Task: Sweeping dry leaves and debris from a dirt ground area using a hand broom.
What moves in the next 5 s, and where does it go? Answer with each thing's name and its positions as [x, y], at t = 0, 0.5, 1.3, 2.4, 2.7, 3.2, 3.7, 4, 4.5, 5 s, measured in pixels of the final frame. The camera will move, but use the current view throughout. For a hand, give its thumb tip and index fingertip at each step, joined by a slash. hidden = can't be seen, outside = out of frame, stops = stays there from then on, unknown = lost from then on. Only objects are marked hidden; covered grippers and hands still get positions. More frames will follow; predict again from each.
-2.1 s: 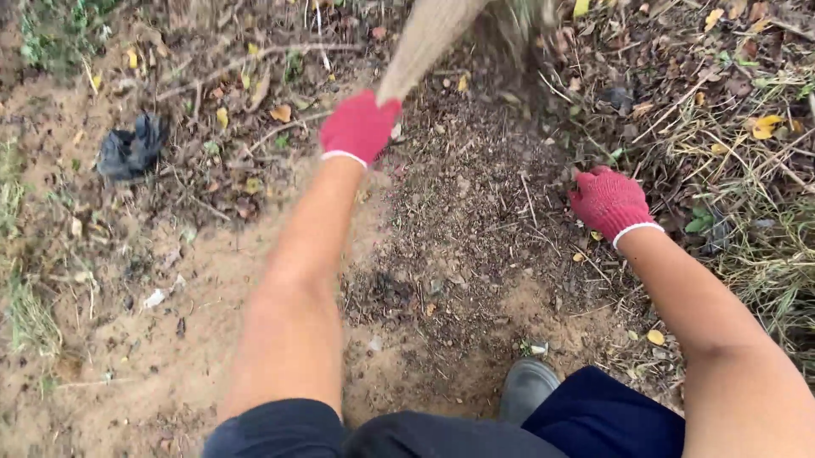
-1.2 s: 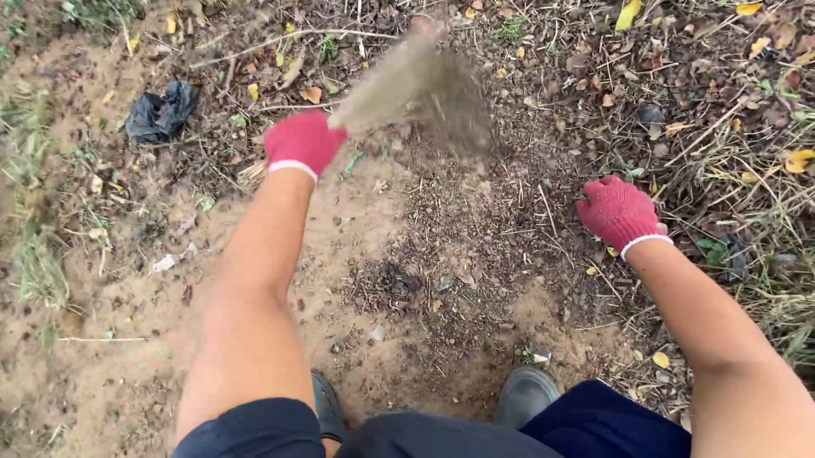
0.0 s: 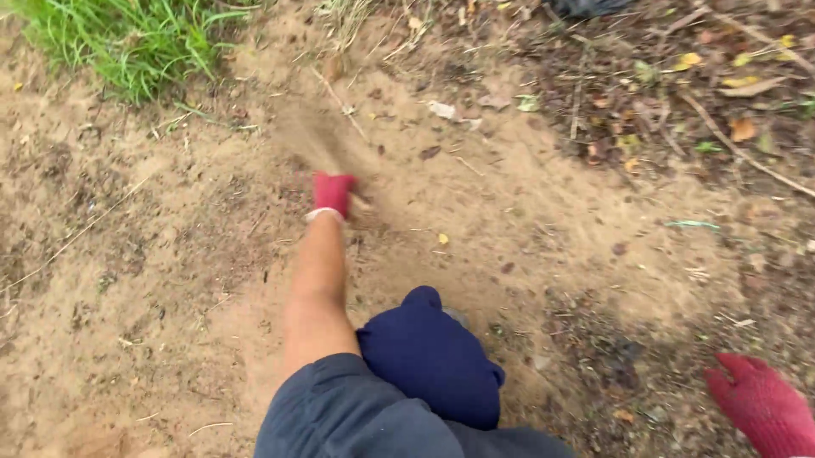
straw hand broom: [326, 163] [300, 133] [442, 78] [539, 148] [498, 189] [564, 221] [659, 231] [524, 201] [468, 156] [525, 152]
white paper scrap: [448, 113] [543, 180] [668, 225] stops
clump of dry grass: [346, 25] [346, 25] [582, 58] [654, 99] outside stops
left hand: [355, 176]/[346, 176] [322, 151]/[301, 137] [435, 133]/[427, 102] [492, 215]/[498, 166] [478, 247]/[466, 201] [473, 213]/[472, 203] [481, 223]/[480, 220] [548, 227]/[552, 234] [517, 197]/[512, 198] [484, 178]/[487, 183]
right hand: [708, 368]/[724, 350] [582, 302]/[614, 287] [581, 300]/[615, 282] [581, 288]/[615, 271] [578, 283]/[607, 274] [565, 296]/[592, 259] [654, 311]/[695, 252] [545, 270]/[545, 238] [607, 236]/[579, 228] [563, 221]/[551, 197]

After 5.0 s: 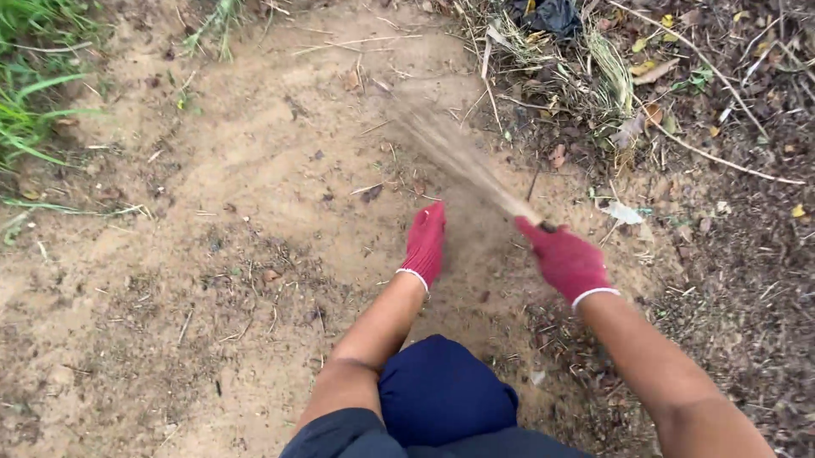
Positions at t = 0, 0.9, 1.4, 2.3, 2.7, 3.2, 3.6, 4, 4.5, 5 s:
straw hand broom: [481, 176] [529, 86] [603, 165] outside [688, 221] [709, 181] [757, 197] [808, 203] outside outside
white paper scrap: [621, 212] [621, 212] [621, 212] [732, 155] [804, 166] [804, 166] hidden hidden hidden hidden
left hand: [439, 206]/[441, 208] [456, 221]/[455, 225] [438, 230]/[437, 234] [560, 224]/[540, 223] [657, 313]/[643, 315] [716, 277]/[697, 258] [713, 289]/[690, 262] [767, 276]/[761, 247] [786, 185]/[772, 157] [802, 202]/[799, 176]
right hand: [542, 245]/[521, 219] [570, 153]/[548, 125] [658, 264]/[649, 233] outside [755, 285]/[720, 263] [714, 291]/[705, 258] [742, 263]/[755, 247] [789, 298]/[792, 279] [789, 311]/[795, 294] [791, 322]/[790, 309]

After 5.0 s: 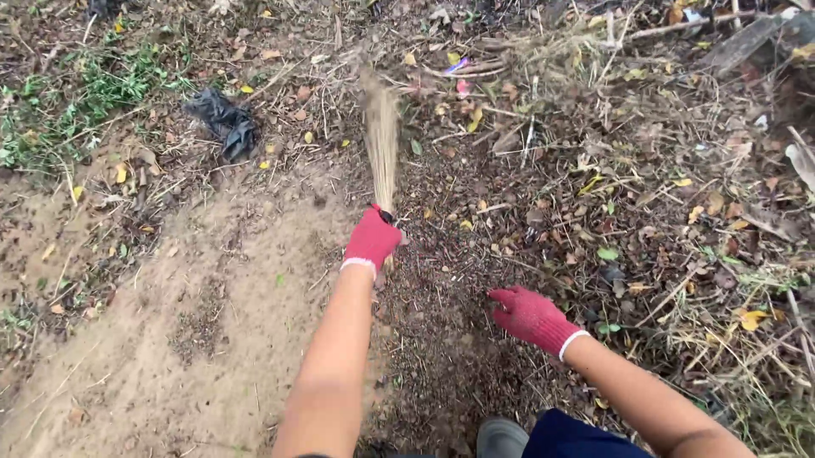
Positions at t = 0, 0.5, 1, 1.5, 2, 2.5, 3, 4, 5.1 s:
straw hand broom: [382, 163] [392, 186] [383, 264] [430, 270] [396, 183] [427, 133] [442, 181] [338, 289] [27, 366]
purple snack wrapper: [456, 66] [456, 66] [456, 66] [456, 66] [456, 66] [519, 69] [522, 77] [502, 95] [502, 95]
left hand: [402, 237]/[387, 218] [408, 268]/[403, 240] [402, 346]/[384, 320] [453, 366]/[422, 327] [411, 252]/[404, 240] [453, 213]/[454, 189] [441, 260]/[438, 237] [282, 387]/[289, 332] [81, 395]/[50, 387]
right hand: [493, 312]/[494, 292] [493, 317]/[495, 297] [500, 309]/[502, 292] [565, 290]/[573, 274] [566, 282]/[571, 264] [547, 277]/[550, 263] [538, 286]/[538, 272] [531, 270]/[541, 250] [131, 340]/[127, 325]

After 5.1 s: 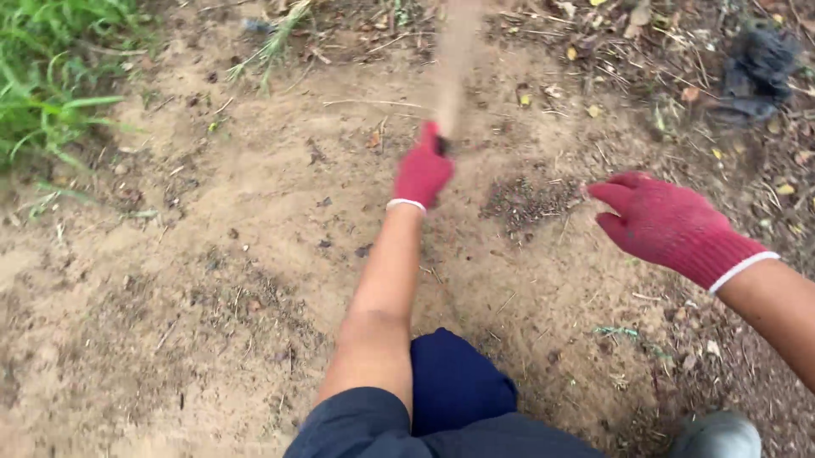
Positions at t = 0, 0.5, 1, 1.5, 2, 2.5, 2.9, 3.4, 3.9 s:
straw hand broom: [450, 89] [340, 159] [620, 100] outside outside outside [734, 101] outside outside
crumpled black plastic bag: [756, 74] [756, 74] [756, 74] outside outside stops
left hand: [447, 161]/[429, 120] [382, 213]/[363, 196] [581, 195]/[570, 152] [754, 254]/[750, 203] outside outside [668, 174]/[666, 133] [798, 268]/[789, 216] [800, 363]/[803, 305]
right hand: [601, 218]/[593, 190] [634, 245]/[625, 216] [782, 349]/[768, 320] [716, 297]/[713, 278] [770, 303]/[762, 292] [801, 339]/[800, 322] [795, 346]/[793, 327] [801, 347]/[798, 328] [801, 353]/[795, 339]

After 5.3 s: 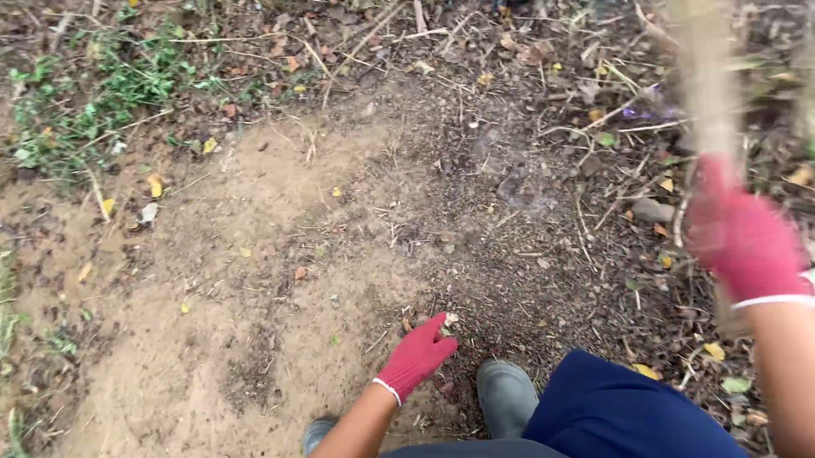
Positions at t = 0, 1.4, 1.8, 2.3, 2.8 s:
straw hand broom: [713, 114] [565, 163] [445, 110] [488, 46] [501, 27]
crumpled black plastic bag: outside outside outside outside [731, 13]
left hand: [459, 343]/[448, 312] [514, 264]/[483, 234] [440, 207]/[419, 170] [468, 144]/[456, 108] [493, 118]/[484, 78]
right hand: [700, 203]/[703, 186] [540, 197]/[550, 189] [531, 201]/[551, 177] [565, 204]/[593, 169] [566, 209]/[591, 175]

